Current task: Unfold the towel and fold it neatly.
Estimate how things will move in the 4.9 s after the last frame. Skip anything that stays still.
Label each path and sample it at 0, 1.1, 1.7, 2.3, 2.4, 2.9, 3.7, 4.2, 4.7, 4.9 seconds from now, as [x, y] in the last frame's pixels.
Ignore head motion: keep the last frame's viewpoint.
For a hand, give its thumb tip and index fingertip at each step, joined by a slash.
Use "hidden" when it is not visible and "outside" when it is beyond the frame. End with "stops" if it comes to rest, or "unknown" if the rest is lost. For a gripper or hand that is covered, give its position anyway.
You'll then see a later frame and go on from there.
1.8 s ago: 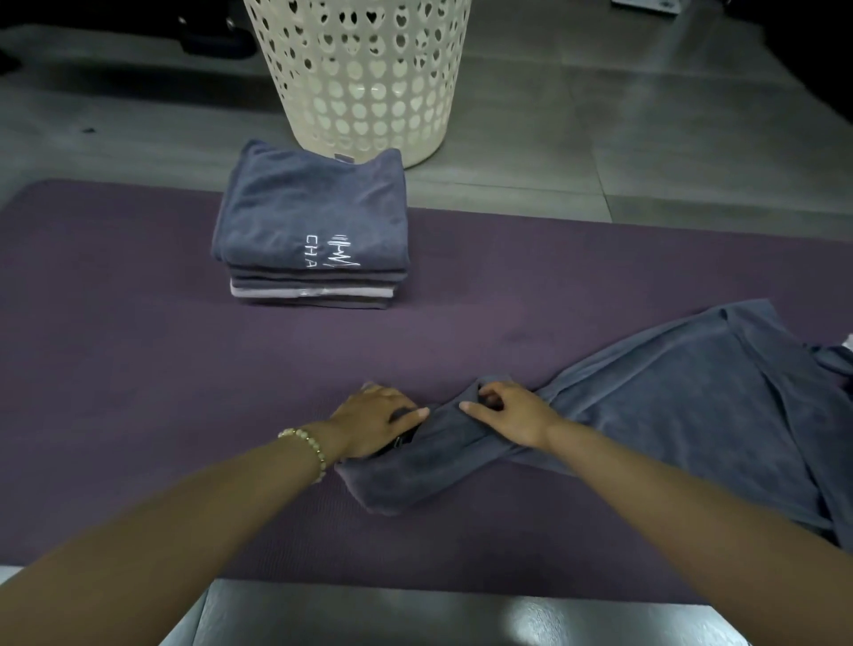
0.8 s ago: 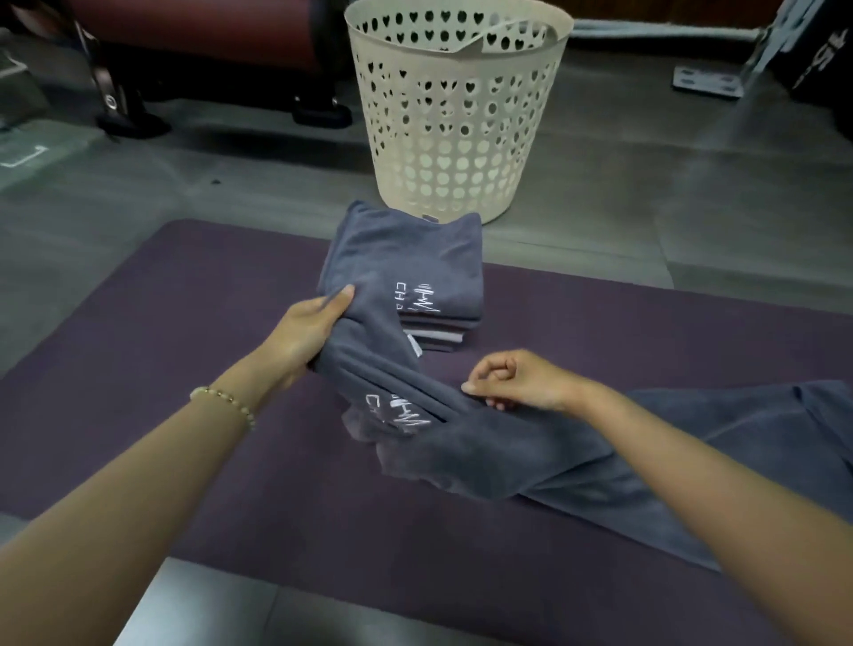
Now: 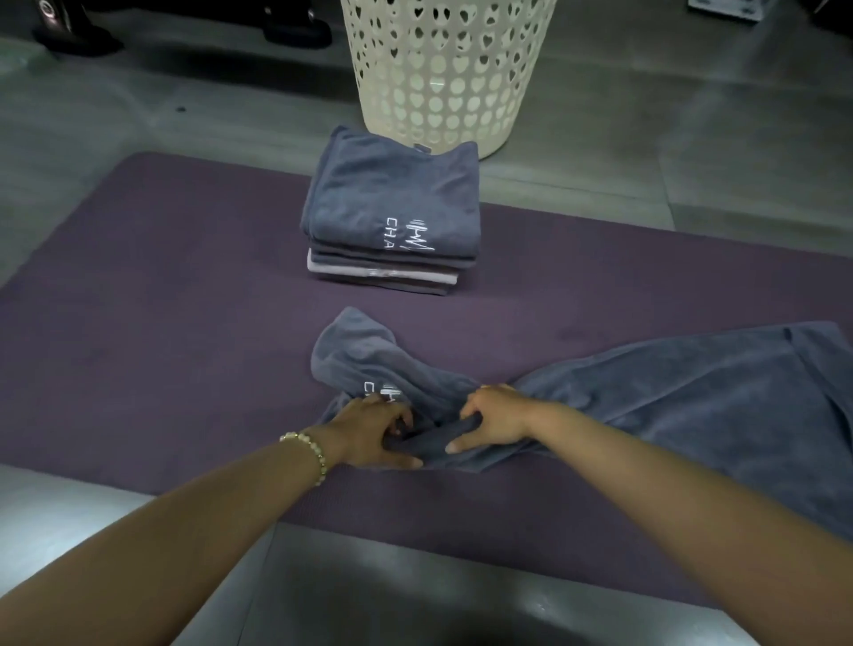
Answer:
gray towel with white logo: [620, 393] [585, 390] [536, 393] [507, 421] [506, 423] [496, 422] [492, 396] [525, 383] [592, 443] [649, 446]
left hand: [427, 465]/[410, 427] [331, 341]/[289, 366] [272, 361]/[273, 382] [287, 347]/[283, 358] [311, 337]/[309, 357] [323, 335]/[308, 352] [307, 268]/[287, 251] [295, 410]/[285, 411] [403, 394]/[401, 367] [538, 356]/[534, 347]
right hand: [440, 443]/[467, 438] [410, 367]/[416, 353] [352, 395]/[371, 404] [373, 336]/[375, 325] [377, 330]/[378, 313] [378, 322]/[400, 297] [376, 311]/[378, 277] [378, 385]/[374, 352] [475, 387]/[468, 366] [590, 398]/[583, 373]

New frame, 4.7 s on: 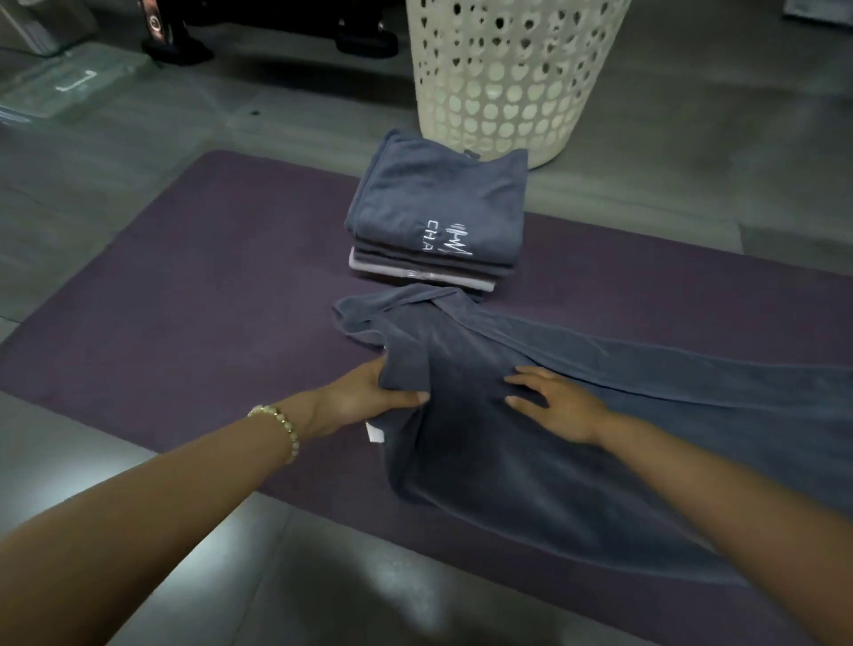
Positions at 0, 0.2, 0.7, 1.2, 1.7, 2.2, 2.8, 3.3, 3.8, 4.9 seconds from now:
gray towel with white logo: [626, 473] [693, 486] [782, 491] [778, 495] [833, 481] [741, 408] [713, 410] [673, 407] [658, 422] [594, 414]
left hand: [430, 395]/[431, 368] [574, 372]/[572, 362] outside outside outside [709, 188]/[730, 220] [717, 208]/[747, 236] [632, 182]/[637, 218] [672, 292]/[613, 329] [554, 329]/[531, 304]
right hand: [505, 398]/[501, 376] [631, 425]/[625, 397] outside outside outside [784, 267]/[783, 275] [737, 217]/[737, 238] [669, 307]/[670, 318] [642, 368]/[687, 386] [661, 357]/[664, 353]

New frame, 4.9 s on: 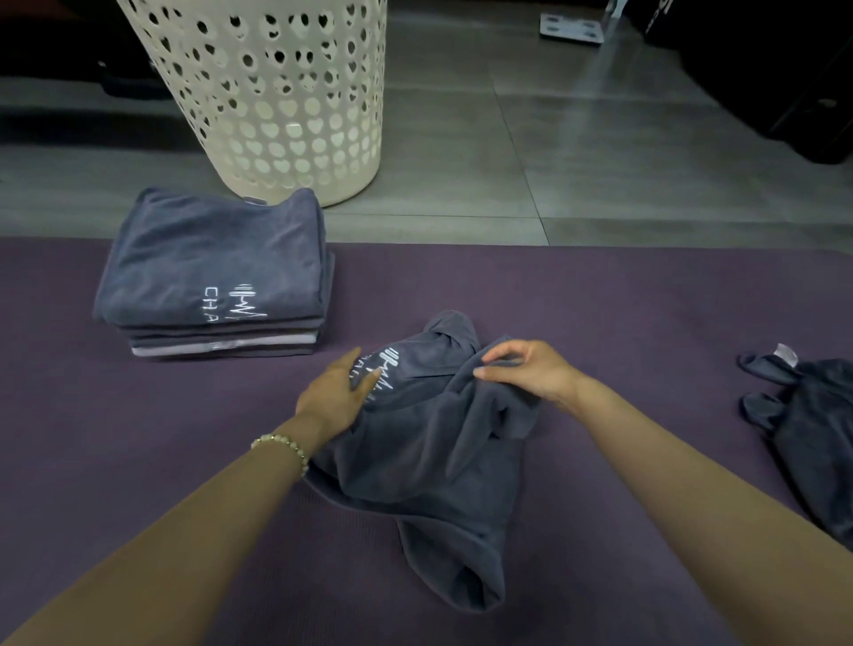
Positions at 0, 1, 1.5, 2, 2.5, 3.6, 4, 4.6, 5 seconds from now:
gray towel with white logo: [433, 446] [463, 469] [459, 476] [469, 464] [476, 451] [497, 380] [637, 187] [581, 296] [539, 376]
left hand: [378, 369]/[355, 346] [474, 435]/[478, 442] [459, 387]/[467, 403] [469, 347]/[481, 371] [460, 300]/[472, 325] [354, 170]/[400, 246] outside outside/[585, 13] [468, 189]/[457, 198]
right hand: [474, 374]/[479, 366] [495, 424]/[509, 429] [465, 416]/[504, 420] [515, 377]/[512, 385] [535, 403]/[518, 413] [721, 243]/[739, 235] outside outside [739, 189]/[767, 201]

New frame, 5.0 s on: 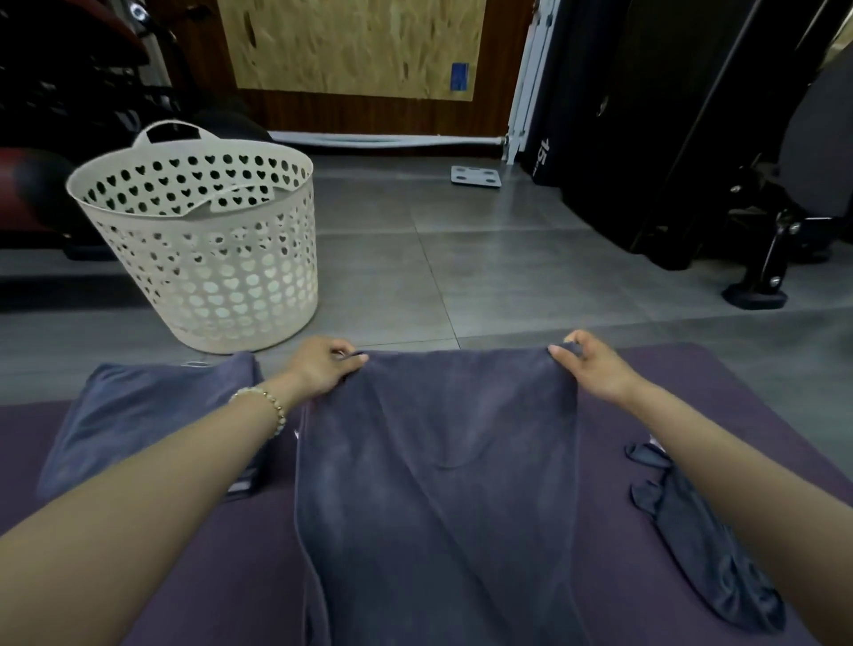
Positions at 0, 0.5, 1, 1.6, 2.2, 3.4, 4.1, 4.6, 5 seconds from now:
gray towel with white logo: [440, 499] [433, 511] [430, 516] [433, 506] [431, 521] [425, 520] [419, 520] [432, 512] [433, 510]
left hand: [366, 357]/[356, 367] [350, 509]/[316, 500] [343, 606]/[317, 599] [289, 543]/[304, 532] [292, 595]/[297, 609] [277, 576]/[277, 595] [319, 554]/[299, 553] [340, 494]/[327, 499] [319, 504]/[313, 520]
right hand: [549, 346]/[565, 355] [520, 509]/[535, 485] [545, 597]/[558, 604] [586, 586]/[597, 611] [476, 598]/[480, 579] [343, 591]/[342, 603] [460, 558]/[473, 522] [525, 491]/[546, 492] [546, 487]/[554, 496]

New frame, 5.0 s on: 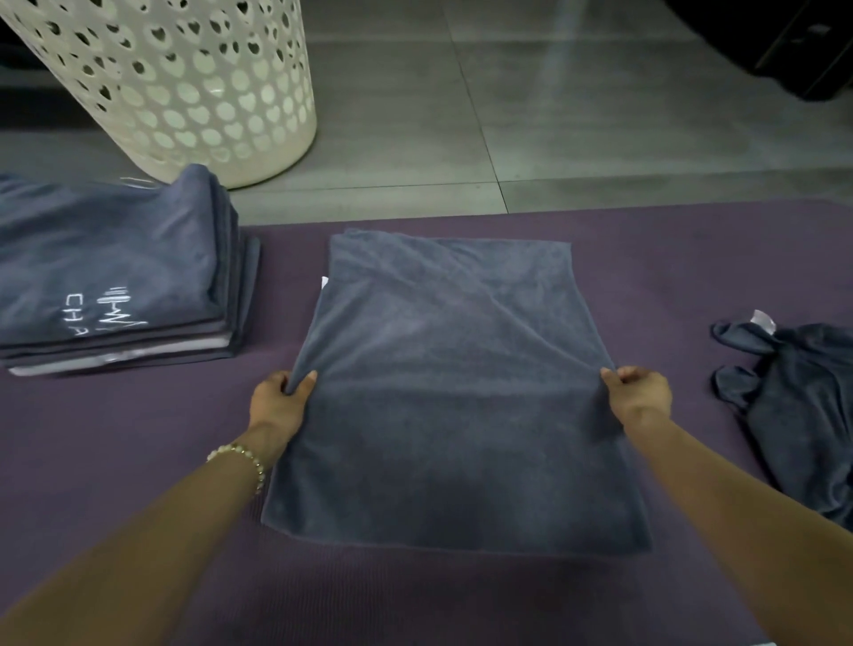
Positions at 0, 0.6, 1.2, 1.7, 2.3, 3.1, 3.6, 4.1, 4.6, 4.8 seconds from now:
gray towel with white logo: [456, 386] [455, 400] [449, 409] [448, 354] [448, 362] [438, 460] [431, 450] [435, 430] [434, 437] [435, 438]
left hand: [314, 371]/[308, 389] [317, 420]/[316, 445] [258, 422]/[271, 418] [320, 378]/[291, 383] [314, 367]/[303, 379] [289, 399]/[283, 389] [271, 360]/[265, 379] [292, 352]/[293, 363] [266, 423]/[264, 458] [260, 425]/[260, 456]
right hand: [602, 370]/[610, 380] [605, 440]/[612, 462] [610, 450]/[615, 441] [577, 399]/[603, 405] [579, 388]/[588, 388] [594, 432]/[603, 434] [614, 391]/[617, 402] [587, 365]/[594, 376] [592, 440]/[610, 484] [607, 446]/[631, 489]

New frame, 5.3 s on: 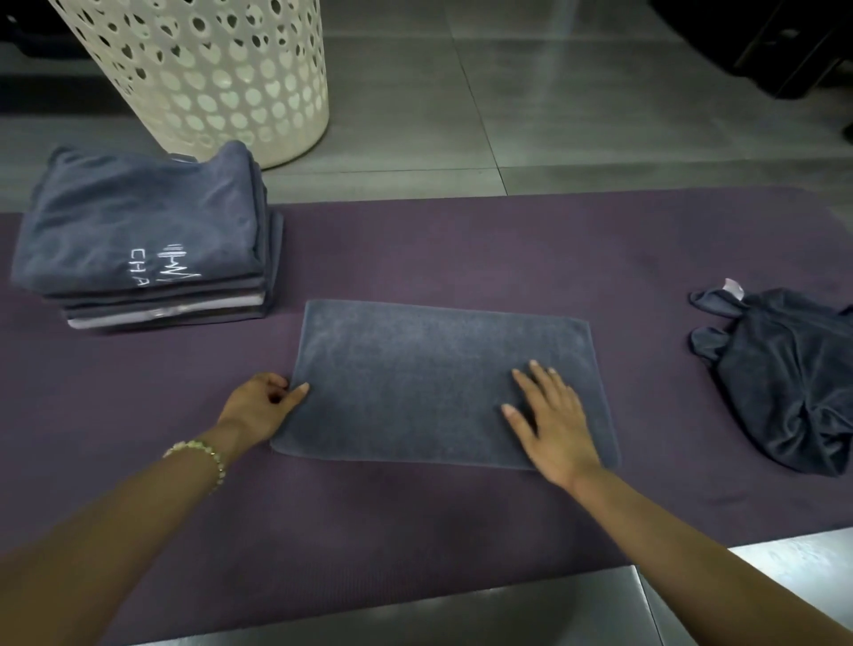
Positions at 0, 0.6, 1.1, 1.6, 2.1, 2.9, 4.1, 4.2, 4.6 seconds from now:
gray towel with white logo: [446, 386] [445, 385] [502, 375] [512, 387] [535, 395] [529, 402] [259, 262] [202, 252] [78, 164]
left hand: [308, 386]/[290, 392] [326, 367]/[320, 383] [497, 316]/[503, 306] [503, 392]/[475, 342] [550, 377]/[528, 328] [538, 334]/[504, 318] [154, 189]/[186, 233] [75, 191]/[126, 231] outside
right hand: [510, 406]/[517, 368] [490, 420]/[497, 370] [588, 358]/[548, 370] [526, 360]/[544, 379] [594, 387]/[608, 412] [593, 387]/[598, 411] [348, 256]/[341, 243] [289, 240]/[287, 216] [175, 154]/[201, 141]

